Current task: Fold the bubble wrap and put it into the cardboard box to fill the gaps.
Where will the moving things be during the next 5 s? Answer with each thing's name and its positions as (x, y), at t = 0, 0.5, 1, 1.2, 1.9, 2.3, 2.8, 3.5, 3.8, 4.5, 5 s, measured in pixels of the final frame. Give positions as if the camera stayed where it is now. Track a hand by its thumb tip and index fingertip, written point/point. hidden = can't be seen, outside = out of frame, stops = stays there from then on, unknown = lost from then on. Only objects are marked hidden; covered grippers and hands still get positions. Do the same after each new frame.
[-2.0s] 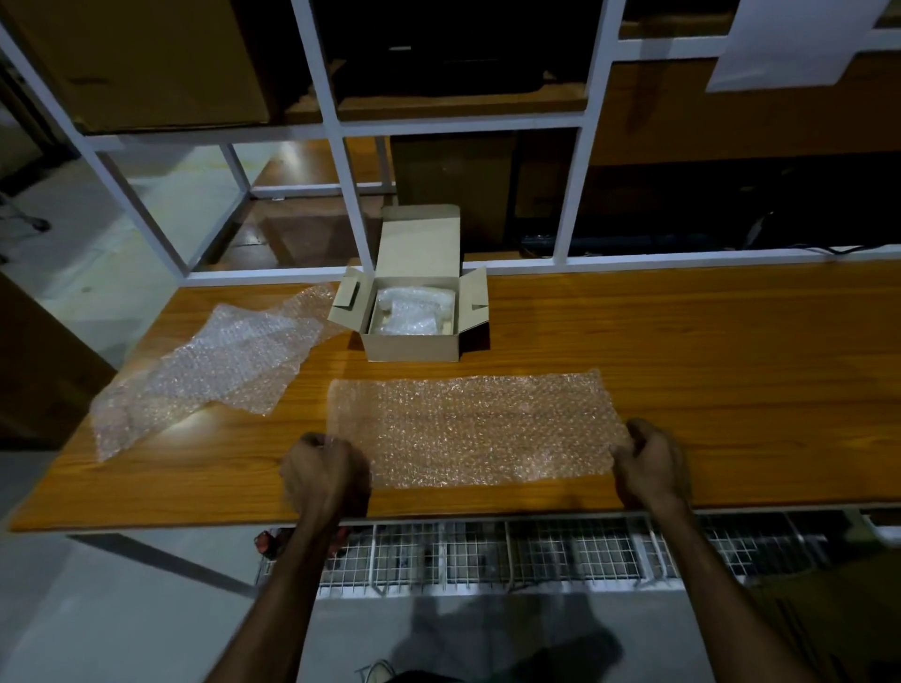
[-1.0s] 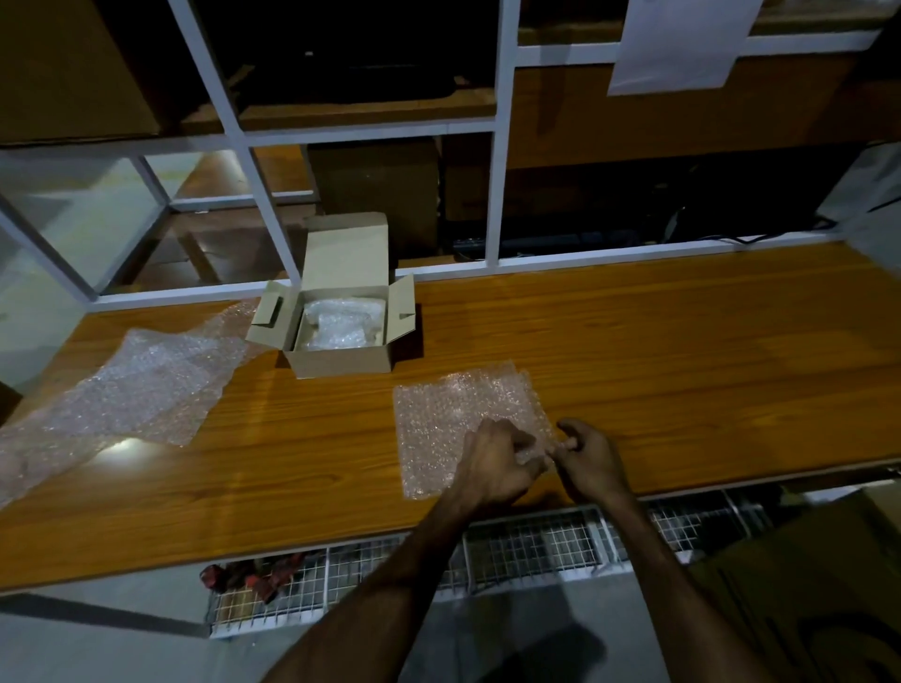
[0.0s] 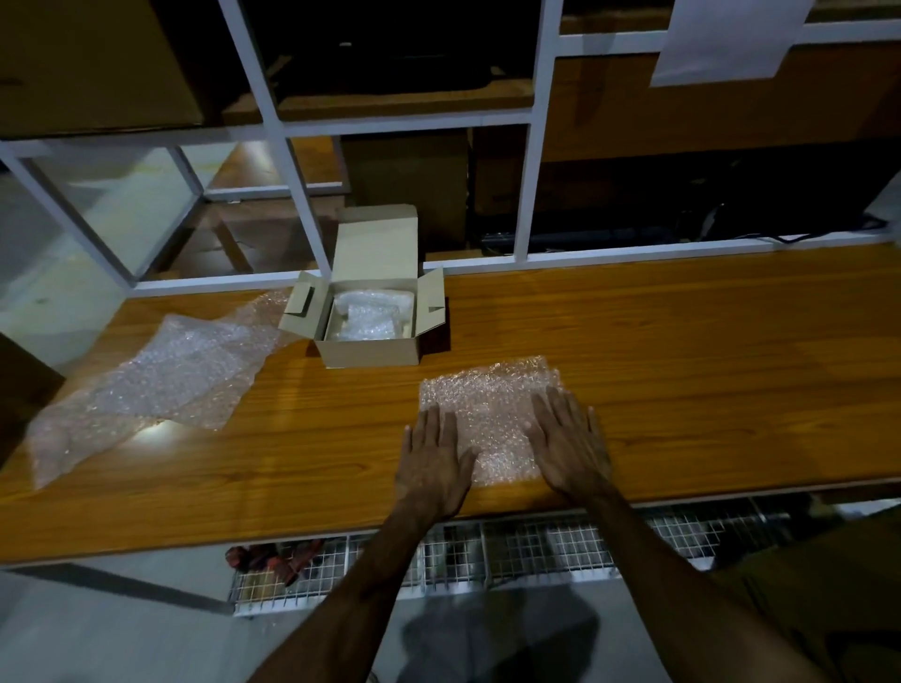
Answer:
wide bubble wrap sheet: (493, 420) (489, 427) (490, 428) (507, 428) (519, 418) (520, 422) (513, 424) (524, 428) (502, 410) (468, 394) (441, 383)
left hand: (474, 442)/(446, 407) (438, 449)/(414, 451) (433, 427)/(429, 418) (471, 410)/(471, 407) (549, 448)/(542, 463) (525, 458)/(524, 430) (528, 464)/(497, 404) (494, 445)/(484, 446) (466, 408)/(465, 409) (445, 419)/(446, 375) (408, 395)/(406, 380)
right hand: (530, 422)/(541, 390) (559, 440)/(563, 423) (538, 450)/(560, 418) (529, 453)/(553, 420) (554, 459)/(567, 434) (558, 445)/(557, 428) (525, 431)/(527, 398) (523, 442)/(557, 364) (521, 415)/(577, 346) (496, 405)/(497, 360) (473, 391)/(471, 374)

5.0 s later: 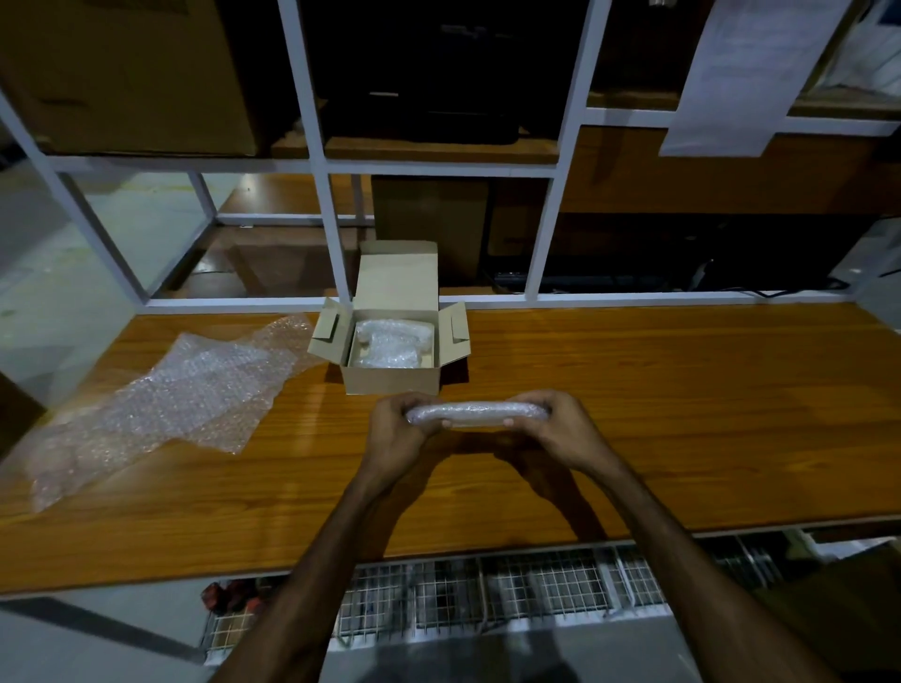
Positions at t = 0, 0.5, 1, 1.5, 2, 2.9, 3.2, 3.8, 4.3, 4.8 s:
wide bubble wrap sheet: (477, 413) (432, 400) (401, 375) (430, 339) (431, 339) (424, 343) (423, 345) (427, 344) (426, 347) (419, 350)
left hand: (446, 422)/(443, 408) (391, 401)/(386, 399) (367, 394)/(363, 387) (404, 369)/(413, 359) (418, 361)/(426, 358) (429, 355)/(409, 352) (424, 351)/(399, 350) (420, 351)/(413, 362) (417, 360)/(407, 354) (429, 364)/(396, 342)
right hand: (508, 421)/(505, 404) (473, 389)/(475, 385) (445, 360)/(438, 349) (454, 312)/(439, 314) (440, 325)/(421, 327) (426, 338)/(434, 333) (424, 342)/(419, 327) (436, 325)/(426, 329) (425, 342)/(428, 335) (421, 352)/(424, 333)

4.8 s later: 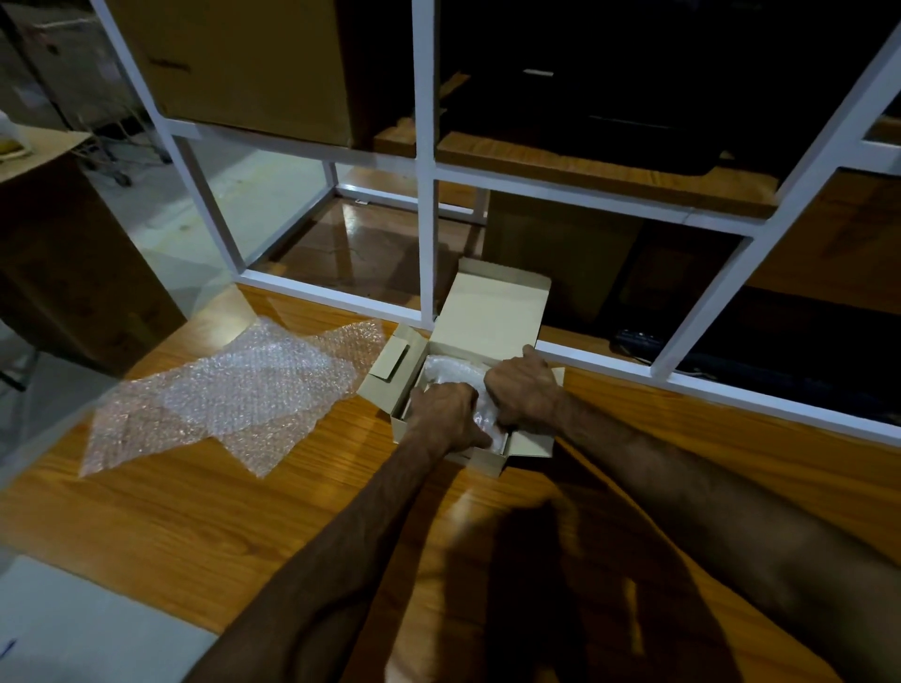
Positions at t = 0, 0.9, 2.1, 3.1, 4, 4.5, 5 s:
long narrow bubble wrap sheet: (234, 390) (234, 390) (234, 390) (250, 411) (261, 401) (252, 402) (307, 436)
left hand: (495, 441)/(465, 395) (484, 436)/(458, 410) (269, 461)/(250, 451) (191, 490)/(213, 457) (118, 413)/(137, 400) (75, 449)/(116, 426) (135, 491)/(169, 468)
right hand: (491, 419)/(501, 396) (487, 448)/(507, 403) (357, 467)/(352, 466) (270, 457)/(286, 443) (281, 400)/(291, 410) (268, 394)/(259, 388) (392, 473)/(405, 426)

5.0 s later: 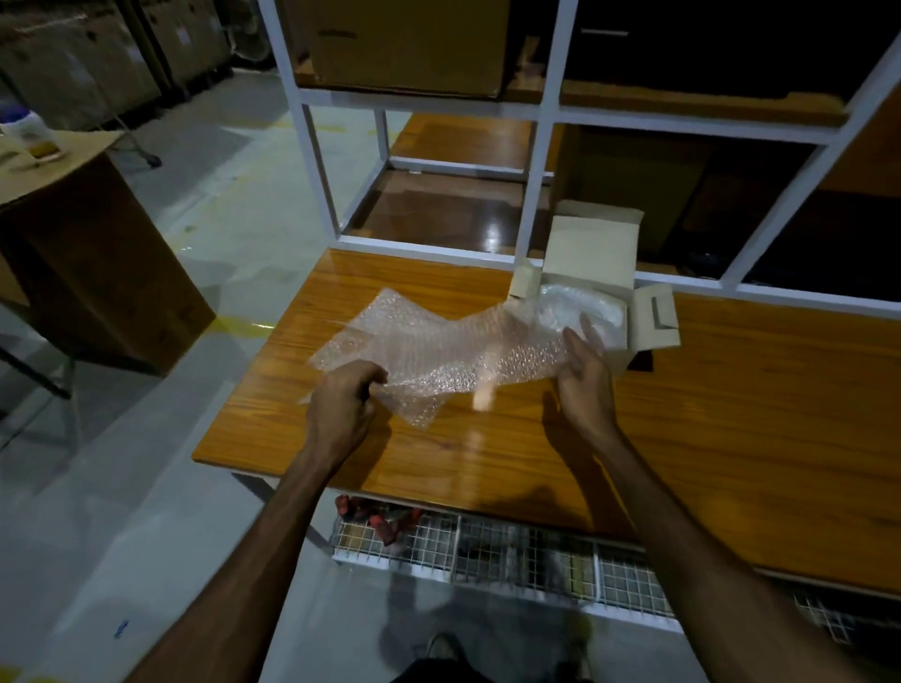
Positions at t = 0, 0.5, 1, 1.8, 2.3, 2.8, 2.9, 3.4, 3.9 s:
long narrow bubble wrap sheet: (458, 358) (602, 402) (660, 457) (653, 452) (647, 455) (653, 455) (651, 454) (651, 458) (658, 461)
left hand: (354, 400)/(380, 378) (473, 426)/(487, 416) (523, 498)/(542, 497) (665, 451)/(640, 416) (606, 434)/(568, 391) (562, 425)/(519, 385) (558, 427)/(519, 387) (513, 449)/(495, 457) (515, 449)/(513, 446)
right hand: (566, 361)/(569, 324) (721, 437)/(749, 383) (789, 520)/(786, 498) (658, 446)/(666, 411) (704, 454)/(718, 419) (766, 461)/(784, 432) (765, 460)/(783, 431) (810, 501)/(830, 483) (810, 505)/(812, 514)

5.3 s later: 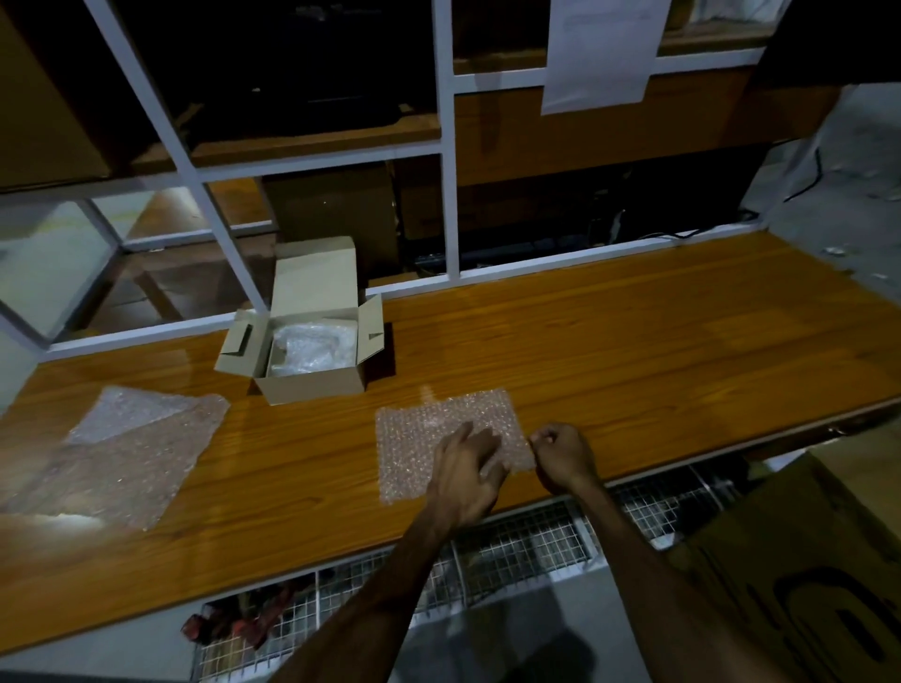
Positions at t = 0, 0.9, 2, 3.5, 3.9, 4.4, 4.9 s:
long narrow bubble wrap sheet: (445, 441) (445, 438) (449, 445) (480, 430) (472, 436) (483, 441) (474, 423)
left hand: (506, 459)/(503, 452) (434, 454)/(415, 420) (394, 469)/(384, 483) (502, 455)/(483, 424) (489, 466)/(449, 424) (472, 459)/(445, 457) (429, 434)/(428, 425)
right hand: (535, 437)/(531, 449) (463, 440)/(474, 404) (505, 442)/(520, 438) (518, 422)/(509, 414) (491, 442)/(485, 407) (492, 457)/(503, 389) (503, 419)/(513, 375)

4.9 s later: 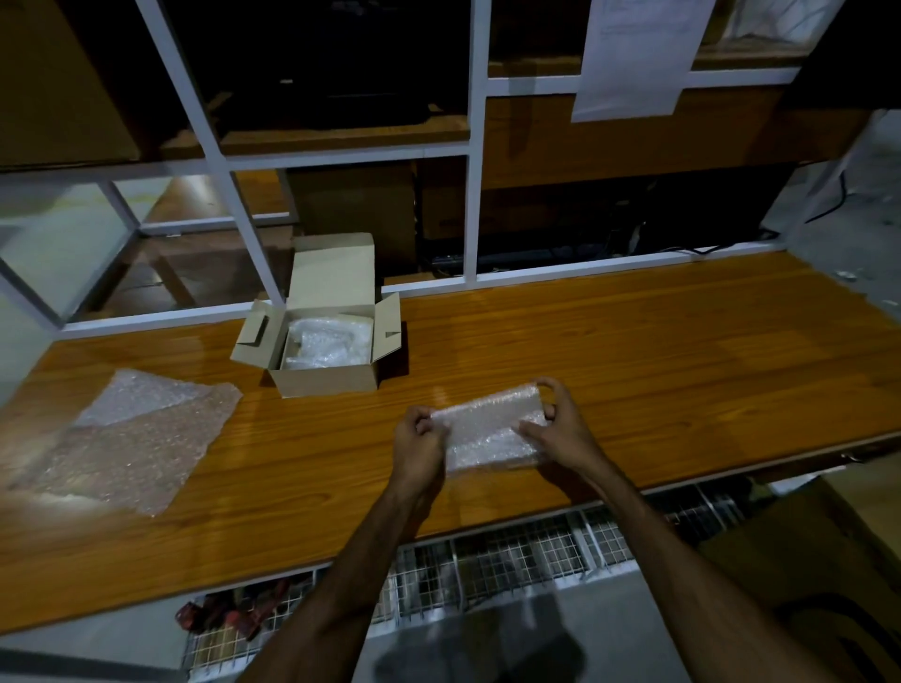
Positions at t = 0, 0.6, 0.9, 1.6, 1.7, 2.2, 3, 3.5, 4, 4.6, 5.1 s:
long narrow bubble wrap sheet: (489, 428) (467, 415) (443, 411) (326, 395) (310, 382) (293, 337) (290, 340) (292, 343) (284, 342) (287, 348) (288, 353)
left hand: (443, 436)/(443, 428) (455, 444)/(452, 397) (420, 434)/(422, 406) (292, 399)/(293, 398) (276, 396)/(272, 391) (270, 362)/(276, 352) (301, 350)/(296, 371) (283, 351)/(279, 353) (298, 354)/(291, 364) (314, 367)/(298, 375) (319, 368)/(315, 388)
right hand: (518, 426)/(530, 382) (491, 417)/(491, 382) (464, 422)/(465, 391) (362, 381)/(359, 374) (352, 374)/(343, 366) (319, 314)/(305, 312) (298, 322)/(292, 326) (285, 329)/(288, 319) (293, 336)/(302, 331) (314, 334)/(300, 340) (310, 345)/(290, 350)

